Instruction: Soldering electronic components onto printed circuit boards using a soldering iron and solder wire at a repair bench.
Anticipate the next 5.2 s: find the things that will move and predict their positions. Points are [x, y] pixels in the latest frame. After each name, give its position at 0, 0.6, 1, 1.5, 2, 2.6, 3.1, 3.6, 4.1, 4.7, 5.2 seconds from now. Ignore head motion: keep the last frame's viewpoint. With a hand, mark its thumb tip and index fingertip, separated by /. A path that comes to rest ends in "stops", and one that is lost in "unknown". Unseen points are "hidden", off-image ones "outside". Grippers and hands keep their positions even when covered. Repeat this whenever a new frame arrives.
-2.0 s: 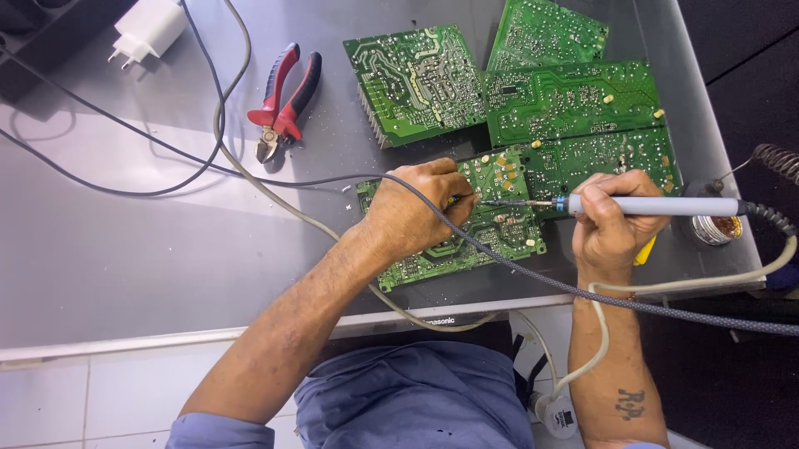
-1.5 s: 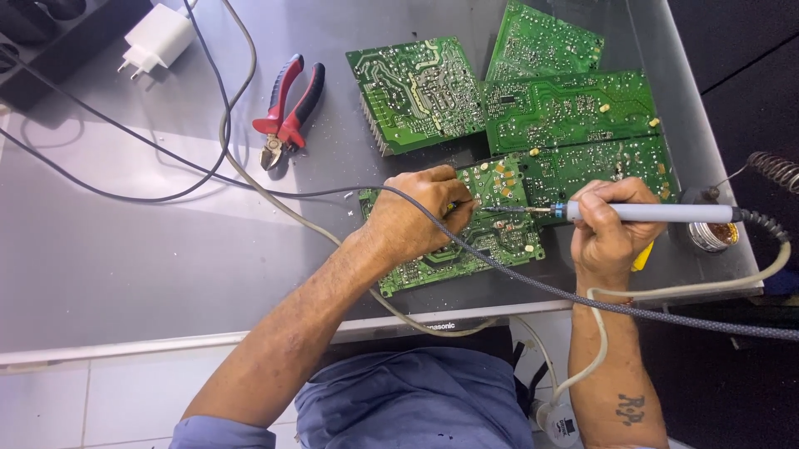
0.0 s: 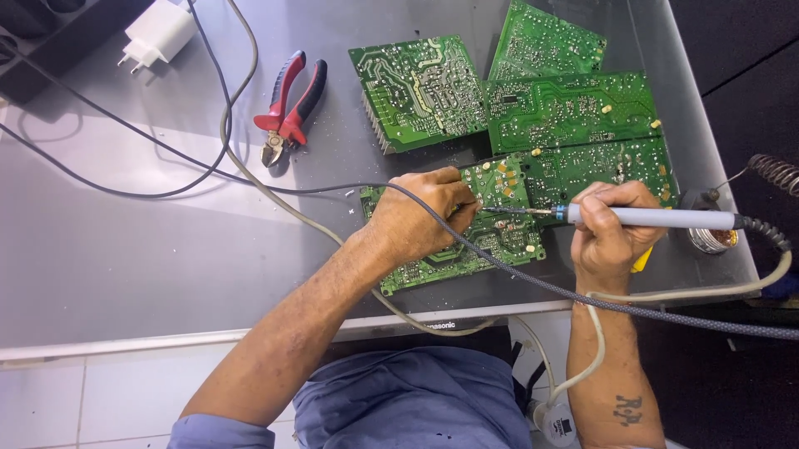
grey soldering iron: [624, 216] [625, 216] [625, 216] [625, 216] [624, 215] [624, 215] [628, 215] [627, 219] [640, 213] [641, 214] [644, 218]
blue and yellow solder wire spool: hidden hidden hidden hidden hidden hidden [443, 195] [441, 205] [419, 174] [441, 161] [452, 178]
left hand: [470, 205]/[465, 210] [471, 202]/[466, 209] [472, 201]/[467, 207] [472, 204]/[465, 210] [473, 204]/[464, 213] [471, 199]/[465, 208] [468, 185]/[460, 188] [466, 206]/[463, 208] [460, 172]/[456, 178] [475, 161]/[464, 175] [487, 174]/[479, 179]
right hand: [589, 202]/[597, 208] [588, 202]/[595, 210] [590, 201]/[597, 208] [588, 201]/[595, 208] [587, 201]/[594, 207] [587, 201]/[594, 209] [596, 200]/[606, 209] [589, 203]/[597, 213] [614, 195]/[617, 204] stops

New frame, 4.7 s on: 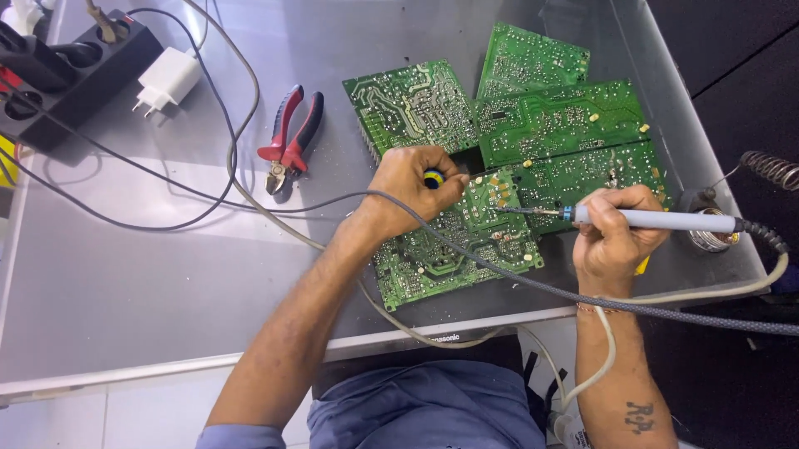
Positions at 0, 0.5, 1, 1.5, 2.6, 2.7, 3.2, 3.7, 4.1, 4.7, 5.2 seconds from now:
blue and yellow solder wire spool: [432, 180] [444, 194] [456, 207] hidden hidden hidden hidden hidden hidden hidden hidden
left hand: [464, 177]/[455, 191] [478, 189]/[471, 194] [480, 203]/[475, 201] [480, 206]/[476, 203] [481, 207]/[477, 204] [481, 207]/[477, 204] [478, 199]/[473, 197] [477, 200]/[473, 198] stops

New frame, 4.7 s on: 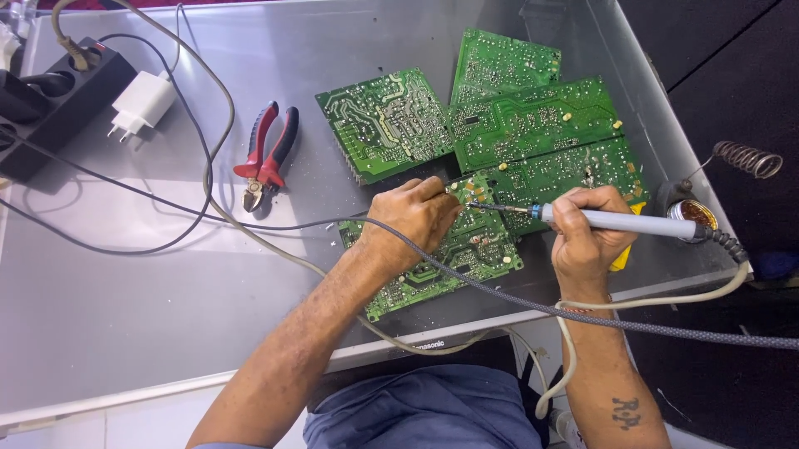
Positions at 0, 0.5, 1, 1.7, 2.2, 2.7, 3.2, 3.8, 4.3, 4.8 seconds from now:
grey soldering iron: [598, 220] [598, 219] [598, 220] [598, 219] [598, 220] [598, 220] [598, 219] [600, 218] [626, 235] [680, 338]
blue and yellow solder wire spool: hidden hidden hidden hidden hidden hidden hidden hidden [408, 191] [363, 393]
left hand: [456, 210]/[452, 209] [456, 208]/[453, 209] [456, 209]/[454, 208] [454, 204]/[450, 203] [454, 208]/[452, 204] [456, 208]/[454, 205] [456, 208]/[452, 207] [454, 209]/[453, 208] [444, 177]/[433, 191] [410, 393]/[394, 407]
right hand: [558, 198]/[567, 205] [559, 198]/[567, 206] [558, 198]/[566, 208] [557, 198]/[567, 206] [557, 198]/[565, 208] [558, 200]/[566, 207] [556, 197]/[566, 206] [559, 198]/[569, 207] [594, 214]/[598, 219] [696, 362]/[689, 319]

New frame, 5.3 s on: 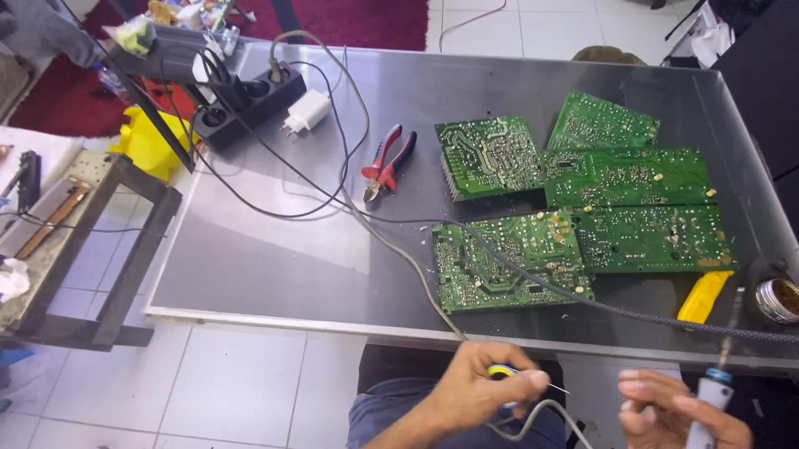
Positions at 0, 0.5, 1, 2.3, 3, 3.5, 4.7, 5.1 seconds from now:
grey soldering iron: [714, 389] [695, 397] [713, 394] [721, 397] [707, 394] [719, 399] [728, 218] [691, 130]
blue and yellow solder wire spool: [502, 377] [557, 397] [542, 389] [503, 381] [482, 374] [455, 364] [439, 155] [432, 140]
dark braided cable: [481, 241] [481, 241] [481, 241] [481, 241] [481, 241] [481, 241] [467, 166] [461, 137]
left hand: [548, 378]/[536, 393] [612, 408]/[599, 418] [579, 405]/[582, 390] [508, 360]/[520, 369] [500, 368]/[506, 369] [470, 355]/[474, 354] [463, 154]/[466, 153] [465, 129]/[460, 126]
right hand: [636, 427]/[676, 390] [614, 425]/[634, 401] [624, 398]/[677, 406] [627, 403]/[694, 399] [618, 402]/[676, 397] [636, 403]/[690, 396] [701, 199]/[720, 192] [714, 98]/[685, 119]

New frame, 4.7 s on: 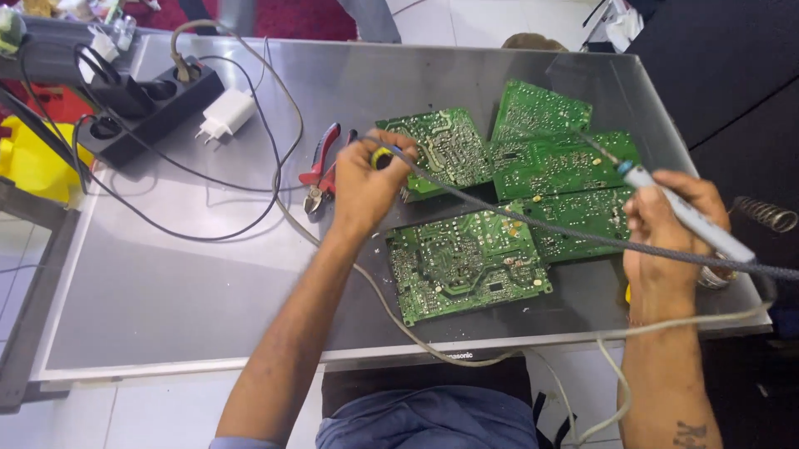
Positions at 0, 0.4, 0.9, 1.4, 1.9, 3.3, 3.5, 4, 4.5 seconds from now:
grey soldering iron: [668, 202] [627, 117] [592, 136] [585, 140] [564, 142] [560, 150] stops
blue and yellow solder wire spool: [383, 158] [374, 142] hidden hidden hidden hidden [366, 157] [394, 194] hidden
dark braided cable: [415, 168] [405, 137] [412, 163] [415, 166] [414, 173] [405, 164] [381, 156] [417, 157] [414, 169]
left hand: [409, 155]/[412, 155] [408, 128]/[403, 125] [413, 164]/[385, 187] [388, 170]/[380, 187] [388, 173]/[376, 188] [388, 139]/[382, 155] [382, 108]/[361, 107] [415, 178]/[435, 166] [407, 190]/[438, 174]
right hand: [642, 185]/[658, 177] [646, 84]/[620, 106] [592, 111]/[587, 130] [581, 118]/[572, 132] [566, 125]/[552, 140] [545, 138]/[547, 141] stops

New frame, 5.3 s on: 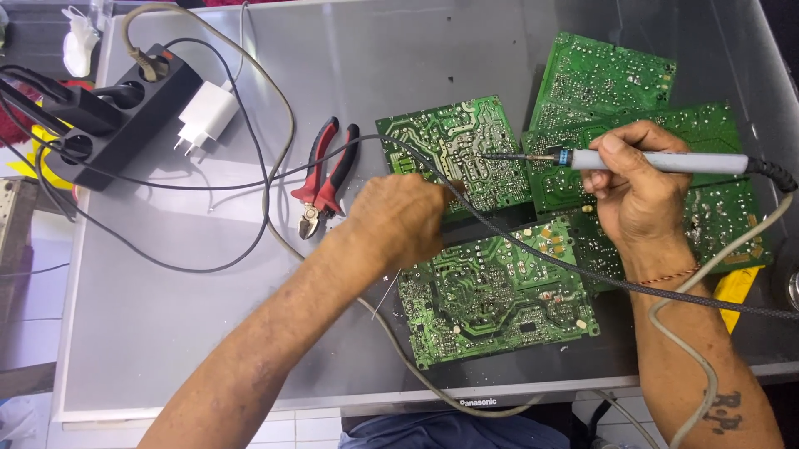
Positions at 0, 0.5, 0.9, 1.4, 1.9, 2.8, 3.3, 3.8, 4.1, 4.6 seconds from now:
grey soldering iron: [622, 160] [624, 159] [629, 159] [623, 157] [622, 158] [645, 153] [641, 157] [655, 151] [654, 155] [653, 187]
blue and yellow solder wire spool: hidden hidden hidden [391, 192] [370, 257] [363, 258] [359, 259] [327, 272] [317, 318] [347, 330]
light green rectangular circuit board: [494, 292] [494, 292] [494, 292] [494, 292] [494, 292] [494, 293] [481, 278] [472, 286] stops
dark braided cable: [432, 166] [433, 169] [448, 151] [427, 167] [437, 181] stops
left hand: [423, 229]/[416, 237] [402, 199]/[437, 165] [415, 180]/[448, 141] [421, 143]/[426, 182] [416, 273]/[392, 278] [396, 260]/[397, 267] [395, 237]/[397, 239] [361, 238]/[357, 243] [357, 311]/[349, 306] [353, 300]/[357, 290]
right hand: [605, 141]/[605, 148] [607, 140]/[608, 147] [612, 137]/[609, 148] [623, 133]/[602, 147] [612, 136]/[606, 145] [631, 129]/[637, 149] [623, 135]/[630, 153] [643, 123]/[652, 142] [643, 132]/[642, 143] [640, 166]/[642, 178]

